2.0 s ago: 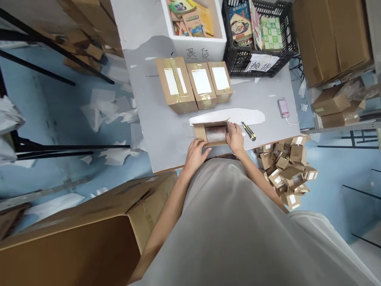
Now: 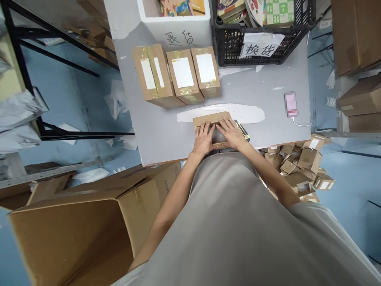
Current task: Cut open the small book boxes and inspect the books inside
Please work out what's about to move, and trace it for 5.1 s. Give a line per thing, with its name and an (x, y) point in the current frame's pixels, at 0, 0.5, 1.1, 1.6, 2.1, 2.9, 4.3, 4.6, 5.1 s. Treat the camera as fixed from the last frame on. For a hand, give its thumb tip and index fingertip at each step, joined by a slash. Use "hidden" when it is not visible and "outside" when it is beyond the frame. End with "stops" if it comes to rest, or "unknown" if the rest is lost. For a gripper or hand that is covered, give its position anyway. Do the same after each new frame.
small open cardboard box: (214, 131) (216, 131) (215, 133) (216, 133) (215, 133) (215, 136) (216, 153) stops
small pink book: hidden hidden hidden hidden hidden hidden (201, 104) (218, 108) (217, 107)
translucent plastic wrapping: (218, 137) (225, 132) (224, 135) (223, 133) (220, 134) (222, 131) (216, 144) stops
left hand: (217, 148)/(216, 124) (223, 136)/(225, 128) (227, 135)/(227, 132) (216, 135)/(217, 134) (213, 140)/(215, 138) (213, 136)/(214, 135) (191, 121)/(192, 121) (209, 135)/(210, 129) (205, 127)/(209, 124)
right hand: (224, 145)/(215, 126) (231, 140)/(226, 123) (231, 142)/(226, 125) (230, 141)/(227, 126) (226, 130)/(227, 128) (230, 130)/(229, 132) (225, 114)/(222, 109) (222, 114)/(218, 111) (223, 113)/(217, 104)

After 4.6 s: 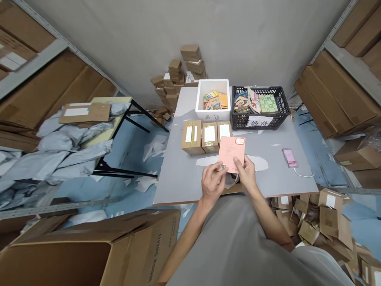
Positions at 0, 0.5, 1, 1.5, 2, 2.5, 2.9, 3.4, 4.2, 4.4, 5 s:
small pink book: (232, 154) (231, 154) (233, 151) (231, 155) (231, 149) (235, 152) (224, 147) (233, 149) (226, 145) (228, 148) (226, 152)
left hand: (224, 171)/(225, 168) (223, 164)/(225, 164) (227, 168)/(230, 161) (220, 165)/(221, 161) (225, 165)/(225, 158) (224, 159)/(223, 156) (218, 156)/(217, 154) (230, 165)/(229, 158) (223, 163)/(224, 158) (229, 169)/(232, 163) (217, 162)/(218, 157)
right hand: (234, 157)/(231, 156) (234, 156)/(231, 152) (226, 168)/(229, 156) (239, 159)/(232, 157) (225, 166)/(228, 156) (241, 156)/(236, 157) (233, 159)/(231, 150) (237, 156)/(233, 162) (223, 164)/(221, 156) (230, 160)/(225, 162) (239, 155)/(235, 148)

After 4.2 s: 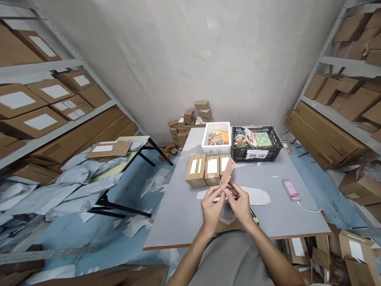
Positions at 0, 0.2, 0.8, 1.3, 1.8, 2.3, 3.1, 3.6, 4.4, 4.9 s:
small pink book: (227, 172) (228, 175) (227, 179) (229, 174) (230, 179) (232, 189) (228, 184) (230, 178) (227, 176) (223, 181)
left hand: (225, 189)/(226, 185) (229, 194)/(232, 189) (219, 188)/(221, 185) (230, 195)/(233, 189) (221, 182)/(223, 178) (219, 185)/(222, 184) (220, 185)/(219, 186) (226, 189)/(229, 184) (220, 177)/(217, 173) (229, 188)/(234, 183)
right hand: (225, 190)/(223, 183) (230, 185)/(227, 189) (238, 181)/(236, 177) (230, 184)/(227, 184) (239, 182)/(235, 181) (240, 184)/(239, 183) (240, 183)/(238, 184) (236, 180)/(235, 175) (235, 180)/(235, 173) (216, 196)/(208, 190)

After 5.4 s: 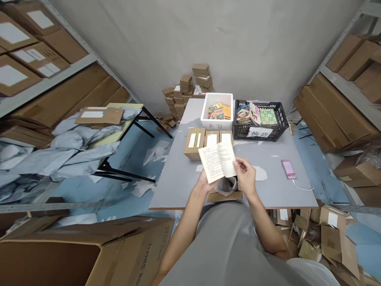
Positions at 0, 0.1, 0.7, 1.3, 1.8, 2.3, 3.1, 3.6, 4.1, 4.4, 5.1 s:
small open cardboard box: (225, 189) (225, 189) (225, 189) (225, 189) (225, 189) (225, 189) (225, 189) (225, 189) (225, 189) (225, 189) (230, 175)
small pink book: (218, 161) (223, 160) (223, 159) (219, 160) (220, 158) (219, 162) (227, 180) (217, 113) stops
left hand: (216, 159)/(221, 156) (211, 156)/(221, 154) (205, 160)/(215, 149) (205, 160)/(212, 148) (210, 153)/(221, 148) (210, 154)/(222, 151) (220, 174)/(221, 171) (197, 121)/(196, 118) (197, 177)/(197, 177) (211, 189)/(209, 186) (218, 189)/(216, 186)
right hand: (233, 161)/(231, 160) (241, 159)/(240, 158) (246, 160)/(246, 158) (245, 158)/(245, 156) (237, 165)/(235, 159) (207, 181)/(211, 165) (228, 174)/(229, 174) (221, 119)/(222, 118) (244, 168)/(244, 168) (242, 184)/(244, 182) (233, 189)/(238, 181)

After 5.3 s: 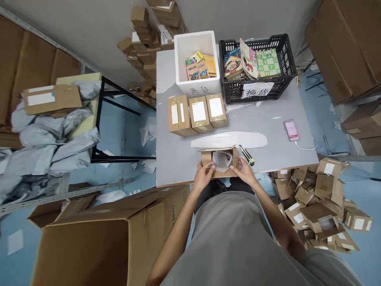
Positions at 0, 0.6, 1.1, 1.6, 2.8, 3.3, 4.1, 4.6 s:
small open cardboard box: (220, 161) (258, 228) outside outside hidden hidden hidden hidden
taped cardboard box with white labels: (179, 115) (179, 115) (179, 115) (179, 115) (179, 115) (179, 115) (186, 115) (189, 117)
translucent plastic wrapping: (222, 160) (239, 188) (278, 242) (337, 280) hidden hidden hidden hidden
left hand: (215, 166)/(214, 162) (226, 184)/(227, 177) (262, 229)/(264, 221) (318, 265)/(318, 257) (238, 213)/(236, 207) (200, 170)/(201, 169) (191, 123)/(167, 117) (190, 129)/(167, 121)
right hand: (230, 167)/(235, 156) (247, 201)/(253, 188) (286, 260)/(289, 245) outside (244, 202)/(244, 192) (210, 172)/(214, 166) (202, 155)/(207, 153) (193, 162)/(200, 159)

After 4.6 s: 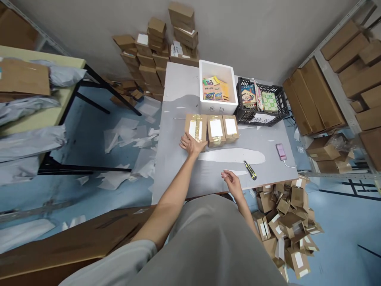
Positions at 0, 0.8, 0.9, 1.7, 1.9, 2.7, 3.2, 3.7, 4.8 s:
taped cardboard box with white labels: (196, 131) (198, 172) (197, 172) (211, 175) (211, 175) (211, 173) (203, 174) (205, 172) (195, 174)
left hand: (206, 143)/(184, 133) (189, 193)/(173, 177) (188, 193)/(175, 180) (200, 178)/(195, 173) unknown
right hand: (223, 174)/(222, 172) (219, 170)/(220, 168) (218, 171)/(218, 170) (227, 168)/(227, 167) (231, 173)/(230, 172) (231, 173)/(230, 170) (219, 177)/(219, 171) (218, 182)/(218, 175) (213, 176)/(212, 177)

